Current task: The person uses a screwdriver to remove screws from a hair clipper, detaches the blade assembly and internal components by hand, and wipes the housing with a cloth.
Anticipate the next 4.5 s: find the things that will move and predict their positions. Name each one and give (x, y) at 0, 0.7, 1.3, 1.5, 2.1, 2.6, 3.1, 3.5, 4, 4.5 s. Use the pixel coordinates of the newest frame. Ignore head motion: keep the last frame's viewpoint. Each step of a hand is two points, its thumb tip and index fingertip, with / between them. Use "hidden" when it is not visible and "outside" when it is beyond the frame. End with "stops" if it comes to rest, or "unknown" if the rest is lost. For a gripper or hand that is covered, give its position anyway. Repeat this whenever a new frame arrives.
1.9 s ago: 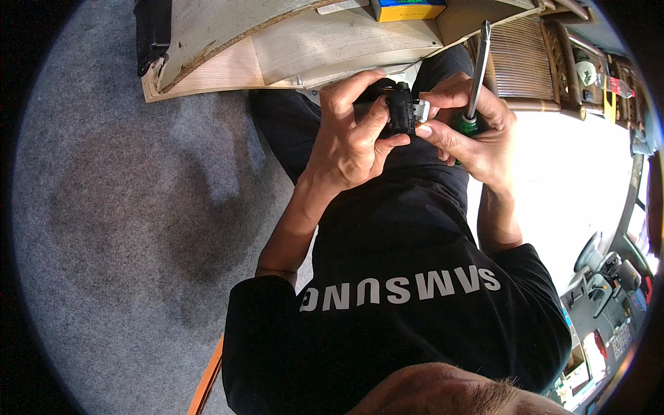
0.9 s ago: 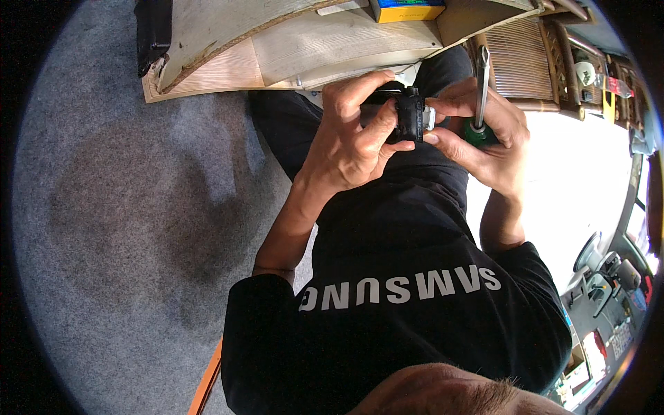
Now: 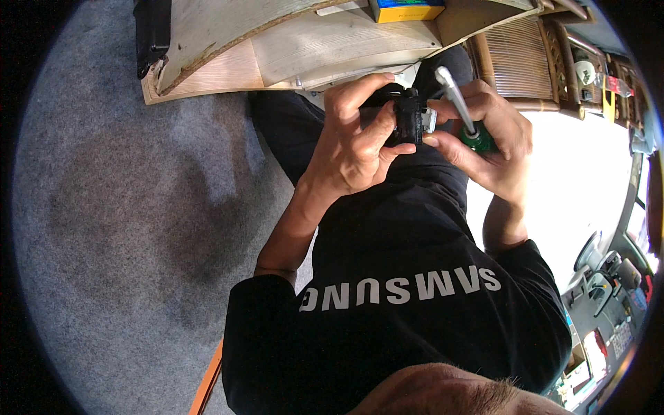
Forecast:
black hair clipper: (405, 117) (403, 119) (394, 116) (389, 116) (381, 131) (381, 133) (380, 132) (373, 131) (375, 135) (373, 138)
green-handled screwdriver: (467, 121) (461, 116) (452, 109) (449, 106) (452, 130) (453, 130) (449, 131) (442, 169) (451, 147) (449, 146)
left hand: (421, 156)/(399, 102) (416, 155)/(402, 106) (416, 159)/(392, 105) (409, 156)/(381, 108) (394, 157)/(374, 114) (395, 149)/(375, 117) (396, 143)/(380, 115) (393, 144)/(370, 114) (404, 156)/(365, 119) (408, 158)/(369, 123)
right hand: (428, 146)/(441, 114) (423, 149)/(441, 121) (417, 147)/(421, 111) (410, 146)/(412, 114) (399, 153)/(404, 135) (396, 143)/(408, 126) (395, 139)/(404, 125) (392, 140)/(400, 125) (400, 146)/(407, 131) (396, 149)/(400, 138)

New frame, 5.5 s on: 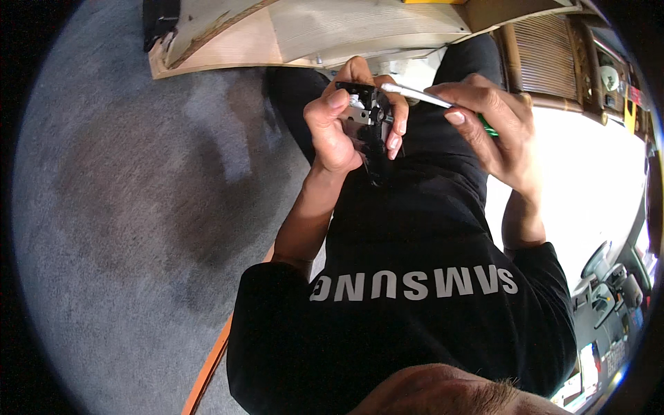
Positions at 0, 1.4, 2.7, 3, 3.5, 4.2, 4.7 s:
black hair clipper: (369, 124) (362, 121) (370, 137) (371, 137) (369, 138) (369, 133) (369, 130)
green-handled screwdriver: (451, 106) (435, 115) (452, 136) (451, 136) (446, 139) (456, 135) (453, 135)
left hand: (334, 89)/(365, 98) (350, 100)/(356, 100) (370, 143)/(362, 120) (377, 146)/(362, 125) (364, 142)/(365, 121) (359, 131)/(364, 116) (368, 126)/(365, 115)
right hand: (448, 115)/(444, 90) (451, 134)/(435, 105) (477, 162)/(459, 131) (474, 159)/(458, 128) (464, 159)/(455, 130) (469, 153)/(462, 128) (477, 152)/(460, 125)

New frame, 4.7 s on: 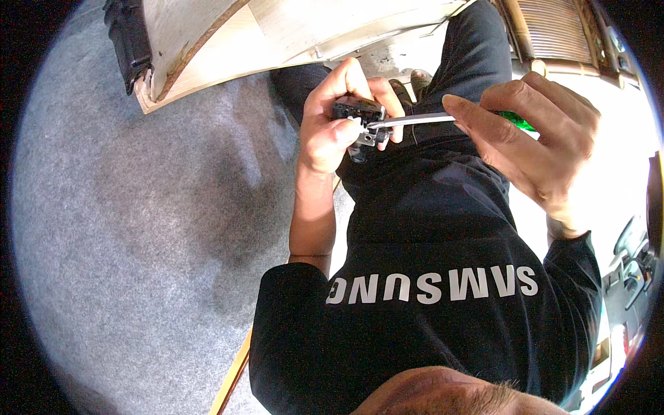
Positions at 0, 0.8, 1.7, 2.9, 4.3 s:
black hair clipper: (362, 124) (360, 118) (363, 116) (375, 122) (388, 104)
green-handled screwdriver: (454, 118) (447, 108) (459, 114) (450, 117) (453, 93)
left hand: (357, 121)/(358, 107) (361, 107)/(357, 99) (372, 118)/(361, 106) (399, 136)/(359, 103) (412, 122)/(374, 86)
right hand: (486, 134)/(459, 107) (491, 126)/(456, 101) (500, 148)/(466, 103) (407, 143)/(409, 126) (413, 121)/(412, 107)

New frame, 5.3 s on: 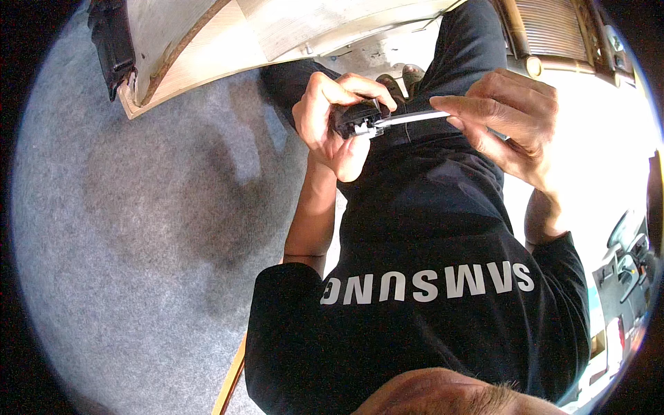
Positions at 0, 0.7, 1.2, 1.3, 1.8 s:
green-handled screwdriver: (448, 113) (444, 119) (440, 125) (440, 125) (439, 117)
left hand: (366, 124)/(346, 105) (373, 124)/(351, 104) (378, 132)/(357, 104) (373, 128)/(355, 105) (368, 116)/(350, 102)
right hand: (462, 124)/(447, 103) (454, 128)/(441, 111) (455, 138)/(440, 118) (456, 138)/(441, 118) (449, 129)/(439, 110)

